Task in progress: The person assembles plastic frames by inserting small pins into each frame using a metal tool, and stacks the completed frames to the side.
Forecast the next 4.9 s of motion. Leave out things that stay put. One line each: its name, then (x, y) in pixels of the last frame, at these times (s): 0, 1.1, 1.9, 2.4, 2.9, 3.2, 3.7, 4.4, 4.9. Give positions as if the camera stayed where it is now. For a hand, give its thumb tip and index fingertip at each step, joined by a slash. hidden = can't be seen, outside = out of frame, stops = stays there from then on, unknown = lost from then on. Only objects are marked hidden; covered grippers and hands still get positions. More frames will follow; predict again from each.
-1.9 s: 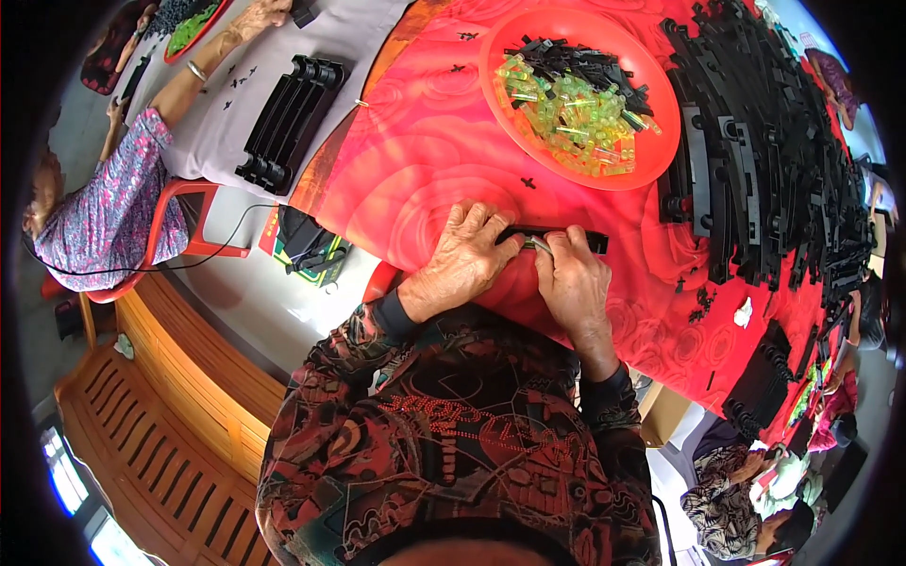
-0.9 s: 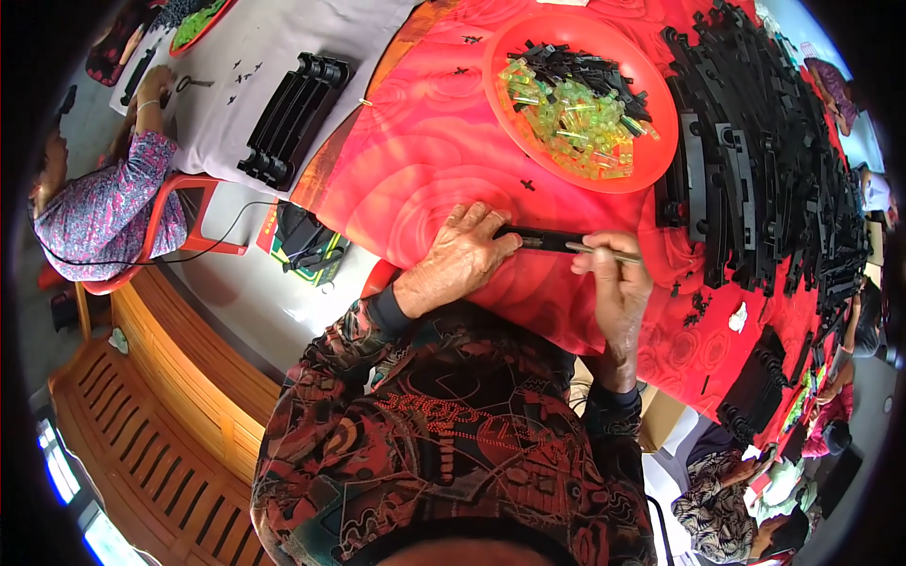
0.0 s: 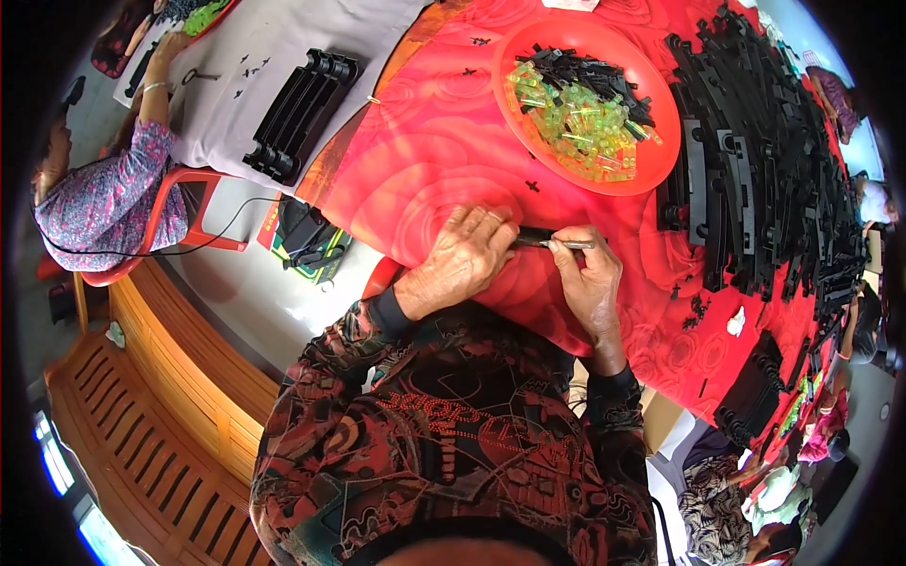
thin metal tool: (563, 245) (527, 244) (639, 114) (667, 106) (602, 211) (588, 236) (584, 311) (594, 251) (571, 242)
small black plastic strip: hidden hidden hidden (652, 105) (552, 222) (547, 245) (546, 295) (547, 243) (531, 241)
left hand: (509, 253)/(511, 227) (491, 249)/(485, 219) (492, 245)/(483, 214) (495, 244)/(486, 209) (536, 240)/(537, 226) (534, 251)/(534, 252) (525, 278)/(528, 293) (489, 248)/(489, 218) (491, 254)/(491, 226)
right hand: (553, 241)/(560, 237) (518, 243)/(526, 238) (641, 123)/(647, 115) (645, 116)/(645, 109) (569, 212)/(580, 209) (561, 236)/(571, 228) (559, 299)/(570, 289) (569, 246)/(572, 251) (547, 243)/(555, 249)

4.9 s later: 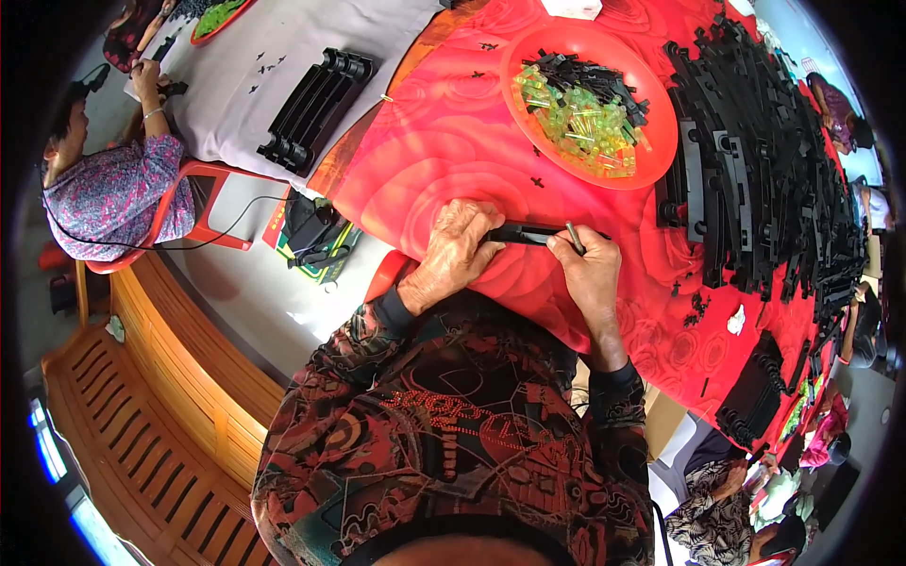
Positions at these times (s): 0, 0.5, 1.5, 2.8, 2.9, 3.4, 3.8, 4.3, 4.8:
thin metal tool: (575, 238) (568, 239) (548, 242) (587, 237) (588, 234) (567, 211) (548, 260) (543, 261) (539, 258)
long black plastic frame: (529, 233) (529, 237) (541, 237) (552, 234) stops
left hand: (497, 248)/(498, 221) (496, 249)/(499, 224) (514, 238)/(512, 214) (517, 236)/(513, 215) (517, 234)/(513, 213) (519, 232)/(511, 211) (514, 234)/(513, 211) (516, 236)/(514, 213) (523, 231)/(519, 210)
right hand: (552, 238)/(559, 244) (549, 240)/(561, 246) (537, 242)/(554, 245) (582, 236)/(594, 223) (576, 236)/(588, 223) (548, 230)/(578, 208) (547, 251)/(552, 233) stops

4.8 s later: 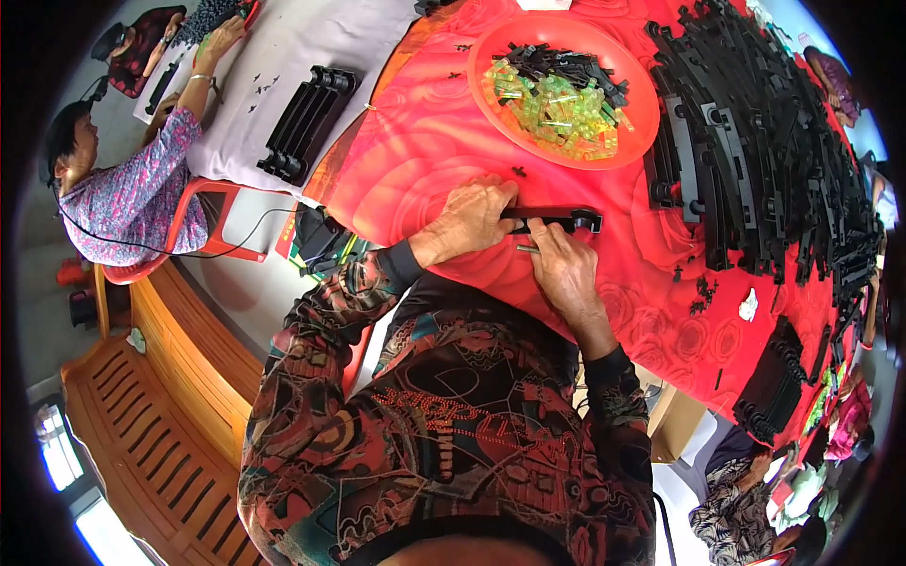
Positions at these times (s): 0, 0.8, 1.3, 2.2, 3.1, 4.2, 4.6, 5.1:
thin metal tool: (528, 249) (570, 221) (579, 220) (570, 223) stops
left hand: (512, 223)/(506, 203) (514, 222)/(506, 203) (517, 225)/(506, 206) (528, 227)/(508, 211) (532, 228)/(512, 212) (519, 225)/(511, 208) stops
right hand: (538, 246)/(535, 219) (563, 221)/(568, 217) (566, 218)/(572, 215) (558, 217)/(567, 215) (558, 217)/(566, 216) (562, 216)/(569, 214) (556, 220)/(565, 219) (556, 221)/(565, 220)

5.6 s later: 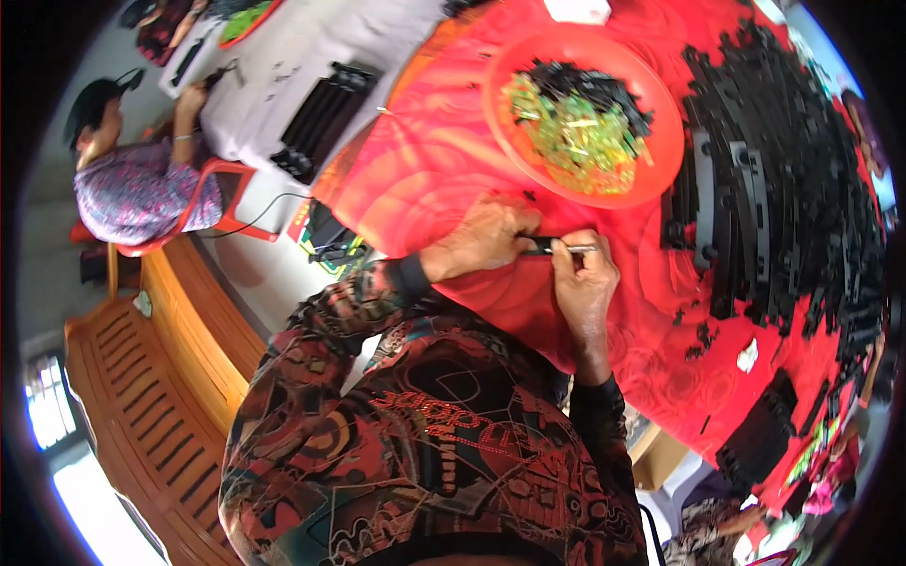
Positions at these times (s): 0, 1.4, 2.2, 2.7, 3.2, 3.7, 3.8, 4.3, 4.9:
thin metal tool: (572, 249) (581, 302) (551, 291) (541, 290) (529, 293) (532, 291) (530, 291) (522, 293) (640, 285)
long black plastic frame: (541, 245) (359, 127) (355, 136) stops
left hand: (530, 250)/(523, 235) (359, 150)/(348, 151) (293, 309)/(339, 263) outside outside outside/(321, 552) outside/(291, 554) (250, 565)/(280, 531) (515, 310)/(524, 284)
right hand: (560, 245)/(568, 248) (573, 294)/(576, 298) (541, 287)/(544, 290) (528, 285)/(534, 285) (521, 284)/(527, 287) (523, 283)/(529, 286) (521, 282)/(526, 285) (512, 284)/(518, 287) (638, 274)/(618, 276)

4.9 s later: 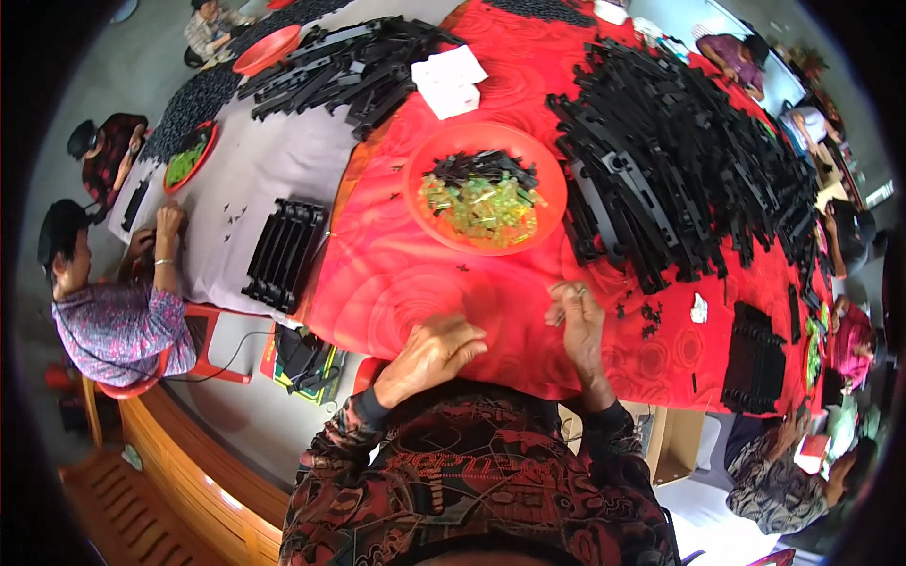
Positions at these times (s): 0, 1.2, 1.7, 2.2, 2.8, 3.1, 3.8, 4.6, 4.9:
thin metal tool: (571, 297) (524, 190) (518, 187) (622, 224) (631, 243) (645, 252) (552, 296) (516, 327) (521, 329)
long black plastic frame: hidden hidden hidden hidden (627, 204) (631, 209) (474, 316) (487, 324) (487, 324)
small translucent green pin: hidden hidden hidden (597, 224) hidden hidden (526, 313) (490, 326) (491, 327)
left hand: (481, 356)/(480, 334) (433, 379)/(447, 345) (425, 375)/(442, 343) (424, 372)/(439, 343) (427, 372)/(441, 342) (438, 373)/(443, 339) (434, 344)/(426, 318) (456, 345)/(458, 323) (478, 348)/(478, 328)
right hand: (565, 290)/(551, 299) (523, 207)/(527, 193) (521, 206)/(518, 193) (606, 215)/(613, 225) (633, 246)/(639, 246) (637, 250)/(641, 249) (527, 294)/(538, 298) (501, 321)/(511, 320) (501, 323)/(509, 323)

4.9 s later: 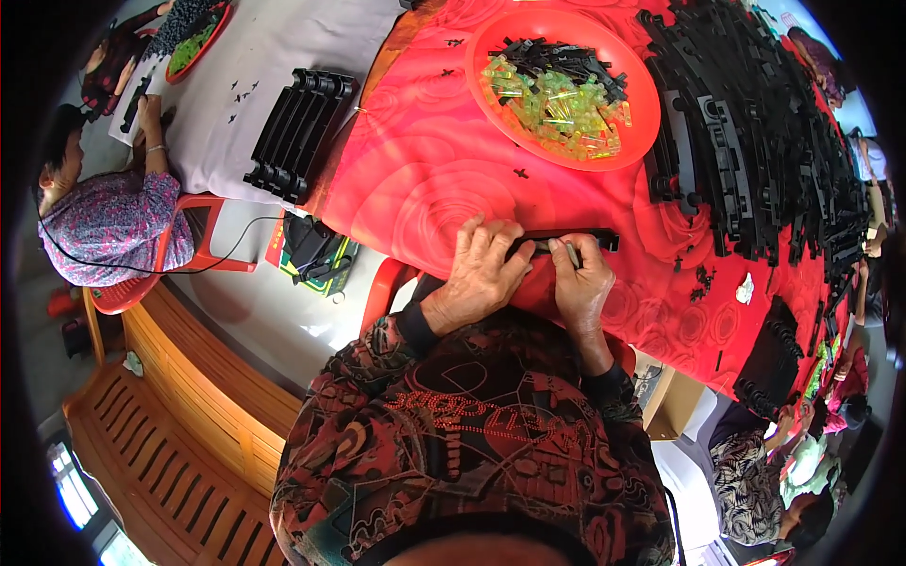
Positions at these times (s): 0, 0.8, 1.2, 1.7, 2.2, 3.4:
thin metal tool: (575, 255) (560, 253) (576, 262) (613, 250) (573, 244) (573, 247)
right hand: (553, 243)/(562, 245) (550, 242)/(558, 239) (568, 250)/(574, 237) (607, 245)/(603, 237) (560, 243)/(568, 237) (562, 242)/(570, 242)

